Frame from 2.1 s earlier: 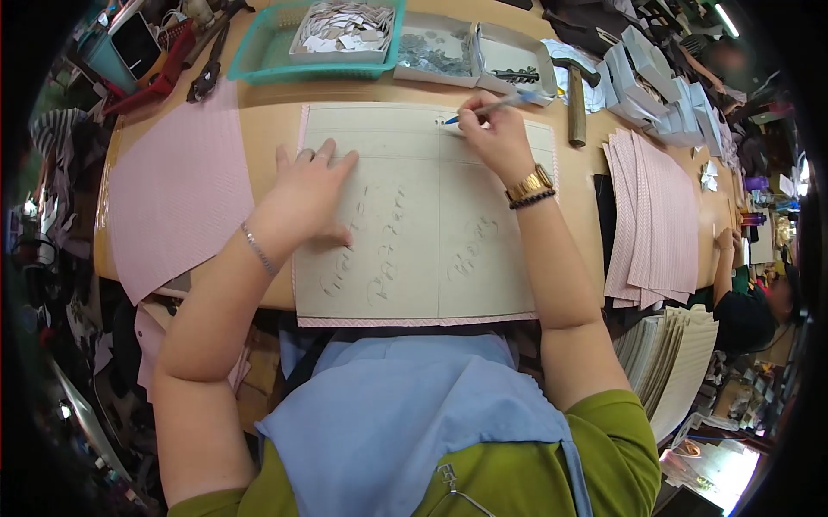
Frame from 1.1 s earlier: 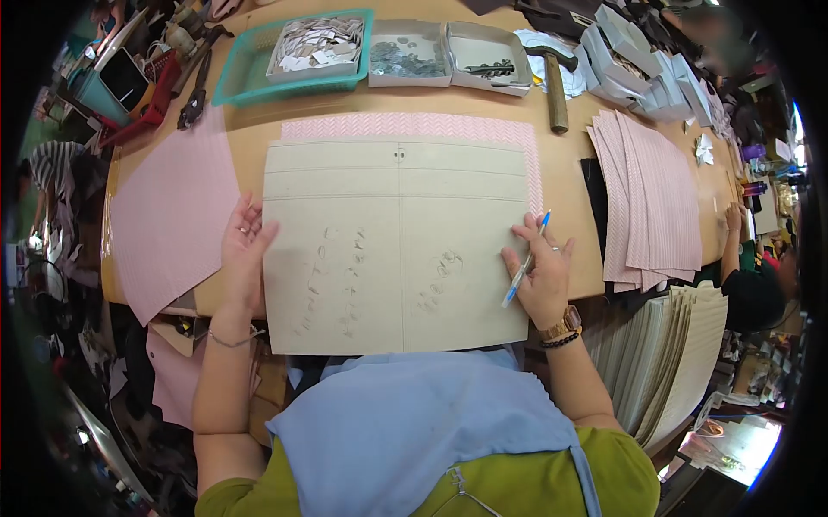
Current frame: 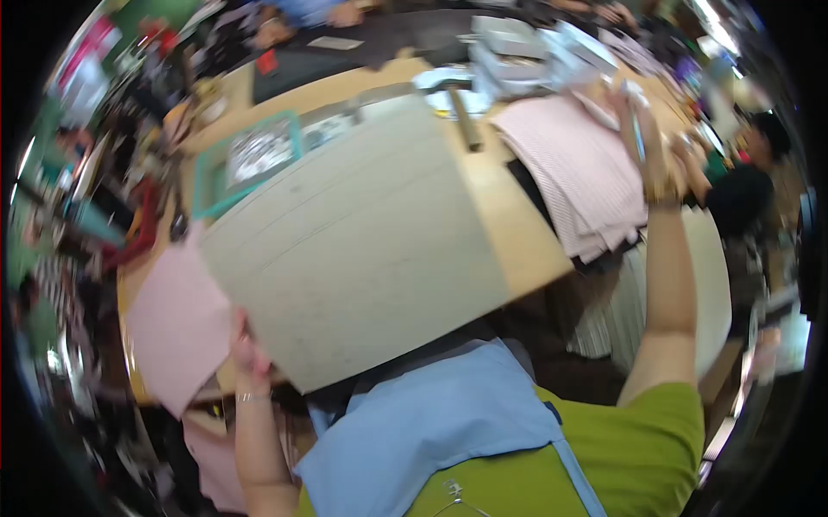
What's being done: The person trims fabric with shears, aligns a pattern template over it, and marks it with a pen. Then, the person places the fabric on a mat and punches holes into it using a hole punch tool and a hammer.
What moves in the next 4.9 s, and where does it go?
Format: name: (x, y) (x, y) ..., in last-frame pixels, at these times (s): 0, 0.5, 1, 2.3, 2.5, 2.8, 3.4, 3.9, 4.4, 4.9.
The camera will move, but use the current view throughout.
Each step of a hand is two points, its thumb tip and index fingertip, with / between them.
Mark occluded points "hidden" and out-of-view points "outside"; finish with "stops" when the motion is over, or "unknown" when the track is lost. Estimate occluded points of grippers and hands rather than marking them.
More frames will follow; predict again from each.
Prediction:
grey cardboard pattern template: (362, 246) (410, 168) (538, 100) (367, 263) stops
blue ballpoint pen: (637, 129) (608, 223) (668, 223) (482, 222) (475, 203) (453, 185) stops
pink patterned fabric sheet: (602, 106) hidden hidden (565, 152) stops
pink patterned fabric sheet: (179, 317) (174, 329) (240, 319) (366, 266) stops
left hand: (239, 309)/(255, 288) (235, 298)/(205, 293) (294, 311)/(296, 293) (283, 269)/(255, 246) (284, 271)/(255, 248) (284, 272)/(256, 248) (285, 273)/(256, 249) (285, 272)/(254, 250) (283, 270)/(252, 246) (346, 252)/(322, 216)
right hand: (617, 99)/(607, 94) (565, 191)/(561, 178) (645, 183)/(650, 169) (456, 224)/(461, 194) (454, 215)/(457, 185) (432, 197)/(438, 171) stops

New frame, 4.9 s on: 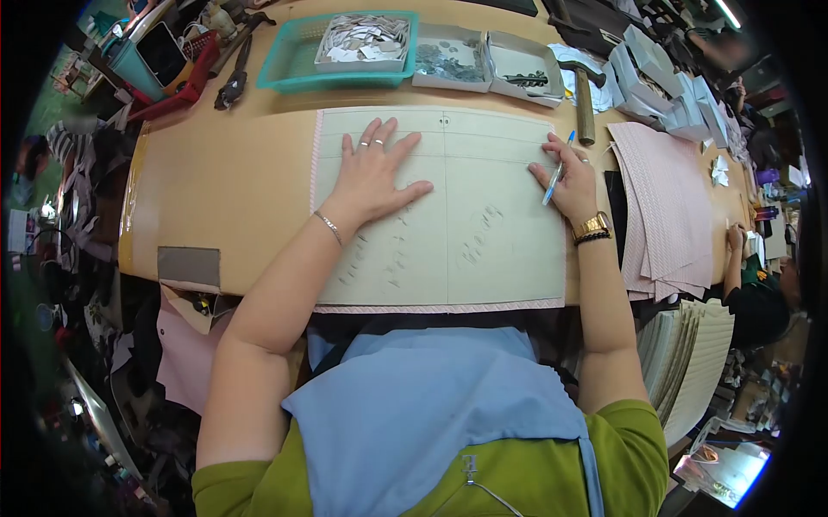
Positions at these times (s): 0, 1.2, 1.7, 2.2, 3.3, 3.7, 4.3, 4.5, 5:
blue ballpoint pen: (558, 169) (472, 100) (471, 98) (480, 98) (493, 104) (488, 144) (507, 150) (565, 195) (555, 198)
right hand: (536, 166)/(548, 148) (447, 115)/(451, 113) (446, 114)/(450, 114) (453, 111)/(459, 110) (467, 106)/(467, 99) (466, 146)/(481, 117) (484, 150)/(502, 126) (541, 188)/(562, 171) (536, 192)/(553, 172)

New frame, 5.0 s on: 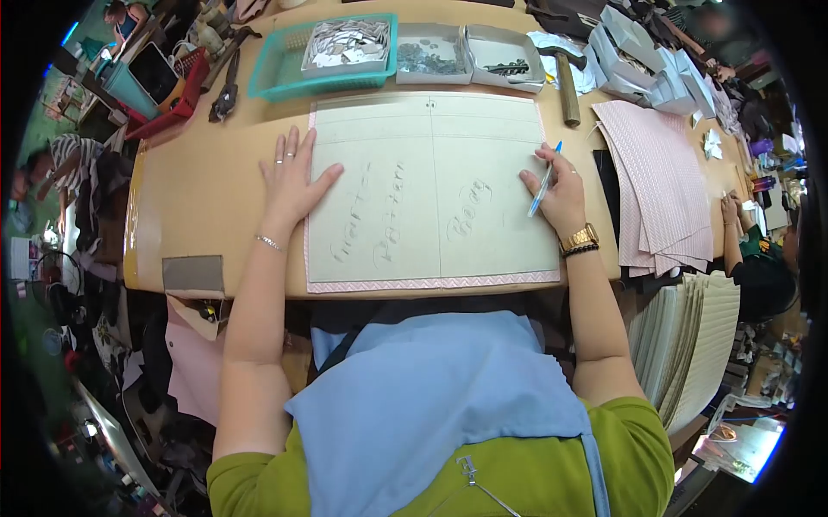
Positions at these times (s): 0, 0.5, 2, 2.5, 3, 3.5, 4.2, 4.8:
grey cardboard pattern template: (427, 185) (429, 189) (429, 190) (429, 190) (429, 190) (429, 190) (432, 192) (407, 209)
blue ballpoint pen: (545, 180) (546, 181) (368, 277) (371, 288) (583, 273) (566, 283) (530, 266) (553, 241)
right hand: (525, 175)/(540, 154) (525, 179)/(541, 158) (345, 287)/(340, 283) (348, 292)/(344, 291) (549, 274)/(551, 273) (544, 279)/(550, 280) (523, 256)/(530, 236) (535, 225)/(540, 212)

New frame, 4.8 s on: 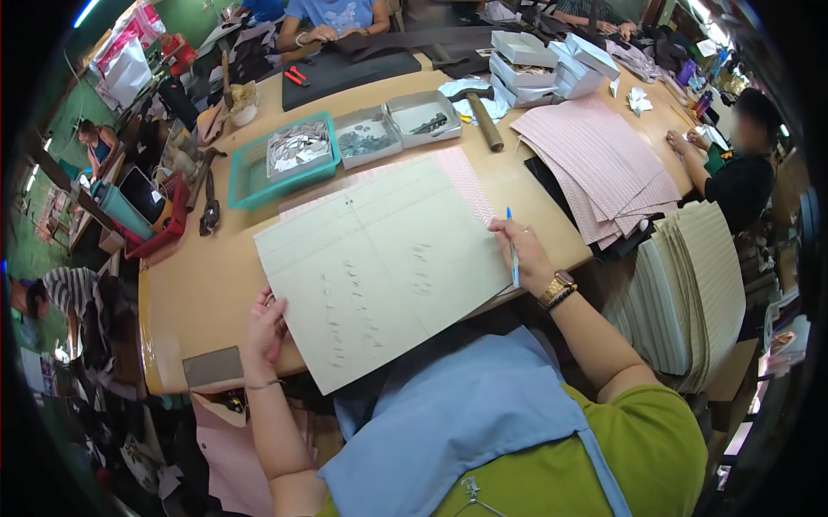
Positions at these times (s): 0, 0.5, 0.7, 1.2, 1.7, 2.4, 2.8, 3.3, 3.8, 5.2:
grey cardboard pattern template: (382, 268) (345, 229) (344, 227) (363, 250) (545, 177) (712, 247) stops
blue ballpoint pen: (512, 248) (494, 235) (510, 213) (655, 123) (605, 243) (712, 273) (634, 218) (640, 204) (614, 237) (534, 216)
pink patterned fabric sheet: (395, 246) (428, 245) (451, 227) (627, 110) (660, 154) (660, 154) (645, 149) (641, 145) (609, 162) (234, 304)
stack of pink fabric sheets: (595, 168) (595, 168) (595, 168) (595, 168) (595, 168) (595, 168) (603, 160) (608, 159) (591, 179) (242, 313)
left hand: (280, 296)/(279, 282) (239, 308)/(243, 289) (240, 308)/(246, 287) (248, 304)/(255, 283) (376, 181)/(389, 163) (569, 179)/(555, 193) (584, 161)/(584, 172) (590, 134)/(579, 170) (566, 179)/(560, 177) (164, 348)/(157, 330)
right hand: (490, 241)/(492, 230) (477, 244)/(486, 229) (506, 211)/(504, 208) (644, 114)/(648, 107) (596, 239)/(577, 214) (696, 259)/(714, 238) (622, 224)/(634, 186) (638, 197)/(631, 178) (612, 224)/(605, 216) (511, 205)/(510, 192)

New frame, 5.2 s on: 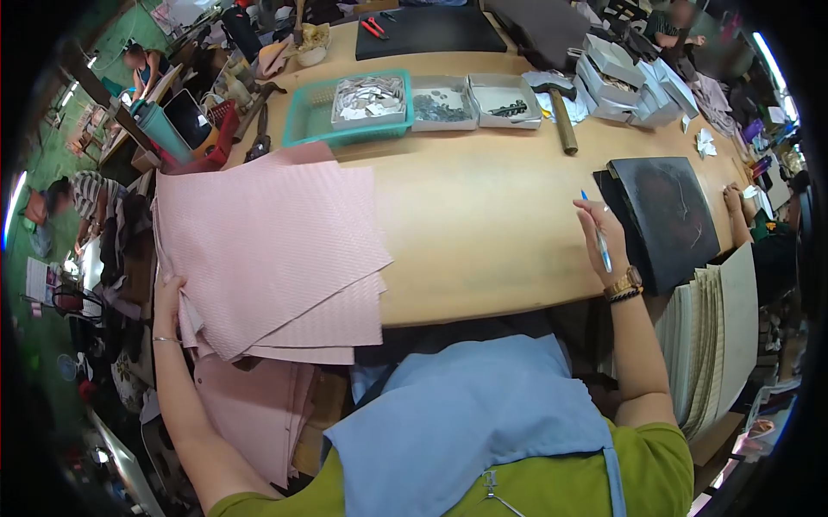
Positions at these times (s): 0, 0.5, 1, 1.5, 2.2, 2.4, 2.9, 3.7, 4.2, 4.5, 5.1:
blue ballpoint pen: (596, 233) (502, 186) (391, 238) (295, 155) (195, 346) (214, 350) hidden hidden hidden hidden hidden
pink patterned fabric sheet: (265, 246) (210, 248) (206, 257) (206, 257) (206, 257) (206, 257) (206, 257) (206, 257) (206, 257) (204, 244) (208, 239)
stack of pink fabric sheets: (272, 256) (219, 259) (217, 265) (217, 265) (217, 265) (217, 265) (217, 265) (217, 265) (217, 265) (215, 256) (216, 254)
left hand: (182, 279)/(177, 259) (152, 291)/(144, 286) (268, 226)/(263, 208) (273, 153)/(274, 141) (195, 347)/(185, 338) (206, 353)/(202, 348) (241, 342)/(240, 342) (254, 382)/(247, 385) (223, 342)/(188, 313) (202, 317)/(200, 285) (232, 323)/(218, 331)
right hand: (578, 215)/(579, 201) (467, 194)/(474, 200) (376, 253)/(403, 273) (509, 250)/(508, 244) (592, 240)/(592, 244) (593, 240)/(592, 244) (590, 240)/(590, 242) (587, 240)/(589, 243) (631, 243)/(635, 239) (666, 270)/(683, 263) (671, 263)/(661, 265)

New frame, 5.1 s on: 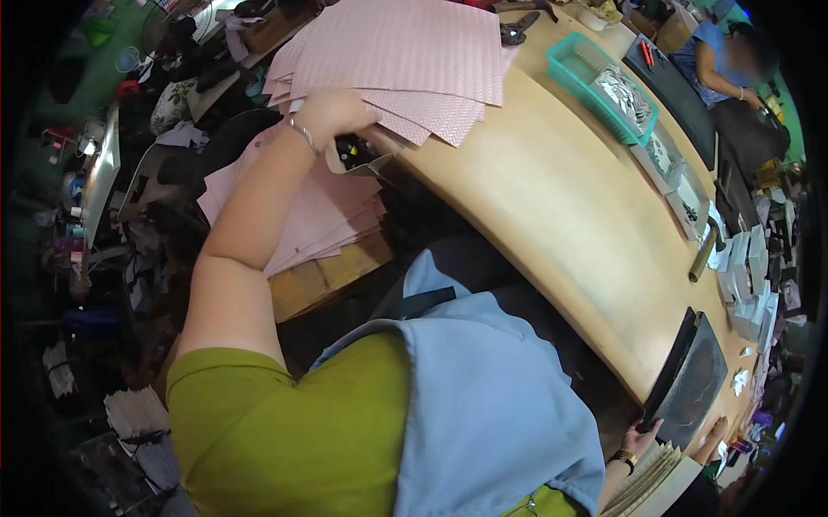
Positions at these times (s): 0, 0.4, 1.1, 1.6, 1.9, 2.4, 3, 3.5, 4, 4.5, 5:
thick dark punching mat: (692, 384) (691, 383) (699, 374) (706, 385) (702, 385) (704, 371) (706, 366) (709, 361) (661, 331) (627, 273) (638, 280)
left hand: (374, 123)/(346, 117) (422, 124)/(420, 140) (586, 332)/(587, 326) (611, 341)/(606, 338) (635, 384)/(653, 369) (658, 380)/(676, 357) (711, 333)/(699, 330) (714, 352)/(710, 328) (648, 294)/(642, 264) (580, 173)/(575, 172) (598, 374)/(639, 367)
right hand: (664, 419)/(656, 414) (663, 417)/(657, 412) (669, 409)/(661, 404) (681, 414)/(668, 424) (670, 415)/(659, 423) (678, 406)/(677, 397) (680, 411)/(681, 398) (690, 427)/(688, 412) (635, 401)/(638, 380) (606, 340)/(577, 327) (672, 375)/(687, 378)

